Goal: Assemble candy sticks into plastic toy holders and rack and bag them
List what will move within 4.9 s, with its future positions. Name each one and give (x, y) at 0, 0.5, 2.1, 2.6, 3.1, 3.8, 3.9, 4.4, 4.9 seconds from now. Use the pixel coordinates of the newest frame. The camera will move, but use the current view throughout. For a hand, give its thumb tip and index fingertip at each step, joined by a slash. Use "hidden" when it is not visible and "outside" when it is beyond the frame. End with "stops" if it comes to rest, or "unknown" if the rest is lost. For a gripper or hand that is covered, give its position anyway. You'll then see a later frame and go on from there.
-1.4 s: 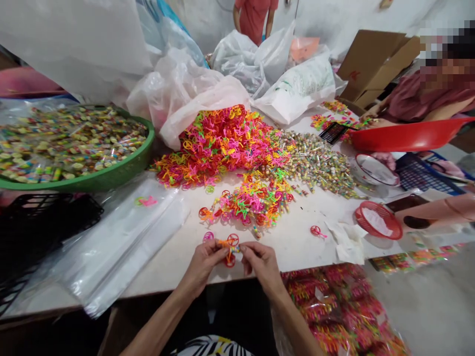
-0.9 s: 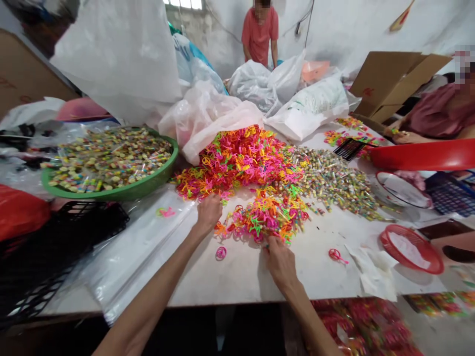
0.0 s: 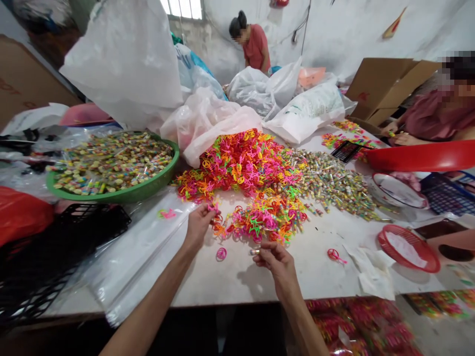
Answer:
pink toy bicycle with red wheels: (212, 212) (232, 247) hidden hidden hidden hidden hidden hidden hidden
candy stick: (257, 252) (243, 248) hidden hidden hidden hidden hidden hidden hidden
pink toy bicycle with red wheels: hidden hidden hidden (260, 233) (269, 248) (252, 263) stops
candy stick: hidden hidden hidden (300, 219) (277, 247) (266, 267) stops
left hand: (218, 210)/(220, 209) (234, 249)/(236, 243) (243, 192)/(241, 186) (269, 232)/(265, 226) (278, 249)/(278, 239) (258, 199)/(263, 195) (266, 190)/(269, 191) (264, 187)/(267, 179) (256, 210)/(251, 206)
right hand: (261, 248)/(262, 246) (249, 244)/(249, 245) (316, 205)/(312, 202) (301, 218)/(300, 214) (284, 237)/(284, 240) (290, 209)/(288, 205) (301, 206)/(298, 205) (311, 210)/(310, 211) (296, 217)/(290, 216)

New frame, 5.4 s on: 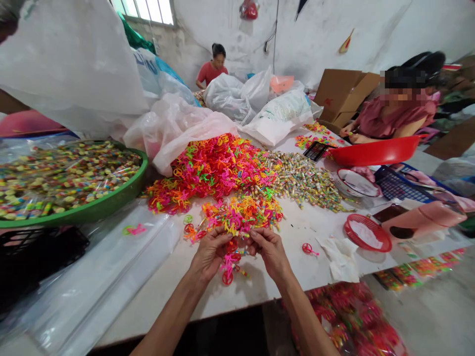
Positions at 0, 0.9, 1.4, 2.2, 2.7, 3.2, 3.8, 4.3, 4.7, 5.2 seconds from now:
tangled bunch of colorful toy bicycles: hidden hidden hidden hidden (198, 208) (196, 218) (185, 239) (174, 262) (172, 260) (166, 274)
candy stick: hidden hidden hidden hidden hidden hidden (217, 247) (207, 262) (198, 275) (186, 293)
left hand: (234, 236)/(230, 229) (231, 237)/(226, 234) (231, 239)/(229, 234) (209, 215)/(217, 205) (205, 209)/(202, 207) (198, 209)/(194, 208) (187, 239)/(185, 238) (172, 249)/(181, 242) (177, 265)/(172, 249) (167, 267)/(172, 261)
right hand: (252, 232)/(250, 234) (247, 232)/(245, 232) (249, 234)/(247, 236) (279, 198)/(276, 196) (281, 202)/(279, 203) (299, 206)/(298, 205) (221, 242)/(226, 241) (190, 267)/(192, 252) (191, 266)/(194, 273) (180, 280)/(184, 282)

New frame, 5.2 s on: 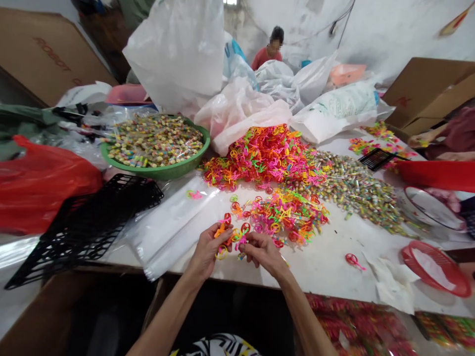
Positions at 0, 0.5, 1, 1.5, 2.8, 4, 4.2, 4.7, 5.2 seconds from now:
tangled bunch of colorful toy bicycles: (229, 235) (221, 239) (216, 246) (220, 247) (220, 254) (210, 242) (225, 237) (229, 242) (232, 240)
pink toy bicycle with dark red wheels: (243, 237) (236, 258) (244, 253) (244, 257) (236, 267) (246, 254) (244, 245) (239, 247) (244, 245)
candy stick: (242, 256) (236, 277) (242, 272) (245, 279) (239, 290) (248, 272) (243, 261) (239, 265) (245, 262)
left hand: (235, 230)/(233, 227) (230, 240)/(228, 231) (228, 242)/(231, 234) (231, 244)/(229, 238) (231, 252)/(230, 244) (219, 237)/(220, 229) (233, 228)/(233, 221) (243, 245)/(242, 237) (245, 241)/(240, 236)
right hand: (239, 245)/(239, 247) (231, 259)/(237, 267) (238, 261)/(244, 269) (238, 261)/(245, 270) (235, 273)/(238, 281) (248, 254)/(252, 263) (242, 244)/(246, 253) (239, 251)/(243, 255) (248, 249)/(248, 252)

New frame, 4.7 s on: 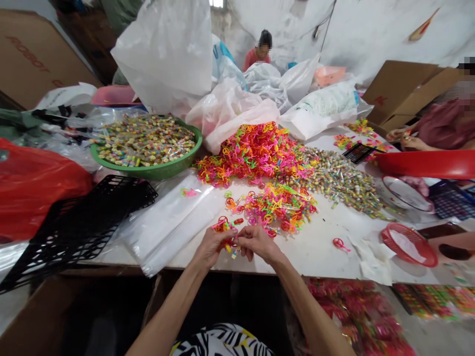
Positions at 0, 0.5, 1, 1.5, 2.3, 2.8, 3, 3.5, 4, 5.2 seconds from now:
tangled bunch of colorful toy bicycles: (224, 231) (228, 230) (237, 241) (240, 242) (241, 227) (237, 214) (243, 211) (257, 225) (258, 230) (254, 230)
pink toy bicycle with dark red wheels: (235, 235) (239, 234) (248, 238) (250, 238) (266, 216) hidden hidden hidden hidden hidden
candy stick: (235, 252) (241, 249) (255, 236) (258, 237) (277, 214) hidden hidden hidden hidden hidden
candy stick: hidden hidden hidden hidden hidden hidden hidden (300, 221) (274, 231) (269, 234)
left hand: (238, 233)/(237, 227) (239, 230)/(235, 226) (245, 237)/(242, 233) (248, 236)/(244, 232) (250, 226)/(247, 219) (241, 217)/(238, 210) (248, 219)/(244, 211) (264, 229)/(257, 219) (265, 233)/(260, 225) (262, 235)/(257, 227)
right hand: (235, 239)/(238, 243) (243, 236)/(243, 240) (259, 234)/(258, 231) (263, 239)/(261, 233) (280, 212)/(279, 207) (342, 198)/(338, 195) (351, 202)/(347, 201) (302, 221)/(305, 214) (279, 232)/(278, 228) (273, 237)/(273, 234)

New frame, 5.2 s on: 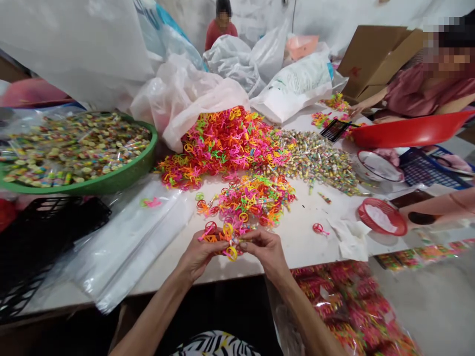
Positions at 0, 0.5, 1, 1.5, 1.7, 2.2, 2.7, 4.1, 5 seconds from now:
tangled bunch of colorful toy bicycles: (221, 238) (209, 210) (207, 211) (216, 228) (216, 227) (216, 229) (214, 235) (213, 256) (215, 264)
candy stick: (237, 241) (243, 204) hidden hidden hidden hidden hidden hidden hidden
candy stick: (324, 198) (324, 198) (318, 192) (224, 254) hidden hidden hidden (227, 272) (238, 271)
left hand: (231, 243)/(226, 233) (215, 207)/(215, 201) (205, 210)/(206, 207) (208, 224)/(207, 220) (209, 227)/(209, 228) (211, 227)/(214, 230) (207, 229)/(209, 231) (204, 251)/(208, 239) (207, 260)/(209, 249)
right hand: (241, 244)/(243, 239) (253, 205)/(251, 201) (317, 192)/(315, 192) (220, 240)/(225, 246) (222, 238)/(226, 244) (226, 238)/(232, 241) (221, 243)/(227, 248) (219, 249)/(223, 244) (223, 255)/(225, 243)

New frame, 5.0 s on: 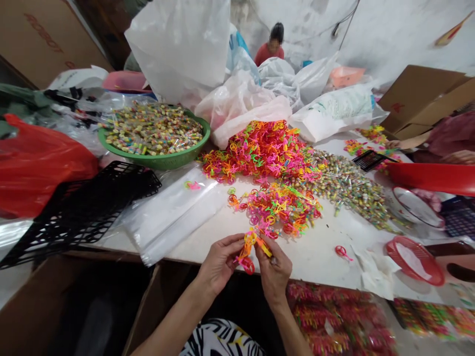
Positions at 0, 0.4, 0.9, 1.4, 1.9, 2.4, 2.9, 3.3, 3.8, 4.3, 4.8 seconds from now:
tangled bunch of colorful toy bicycles: (250, 250) (245, 250) (244, 254) (242, 255) (238, 248) (242, 249) (242, 245) (240, 245) stops
candy stick: (272, 261) (273, 269) (262, 269) (267, 268) (264, 273) (259, 267) hidden hidden hidden hidden hidden
left hand: (247, 243)/(246, 235) (245, 243)/(245, 235) (244, 247)/(247, 240) (241, 252)/(248, 245) (239, 235)/(244, 232) (245, 239)/(247, 231) (239, 236)/(241, 228) (239, 235)/(241, 228) (242, 246)/(240, 230) (243, 254)/(245, 235) (244, 249)/(242, 237)
right hand: (257, 245)/(258, 236) (267, 245)/(254, 234) (253, 250)/(257, 242) (254, 249)/(256, 245) (251, 246)/(243, 249) (246, 258)/(249, 242) (258, 251)/(253, 241) (262, 249)/(254, 236) (255, 251)/(252, 233) (254, 241)/(249, 234) (253, 249)/(251, 256)

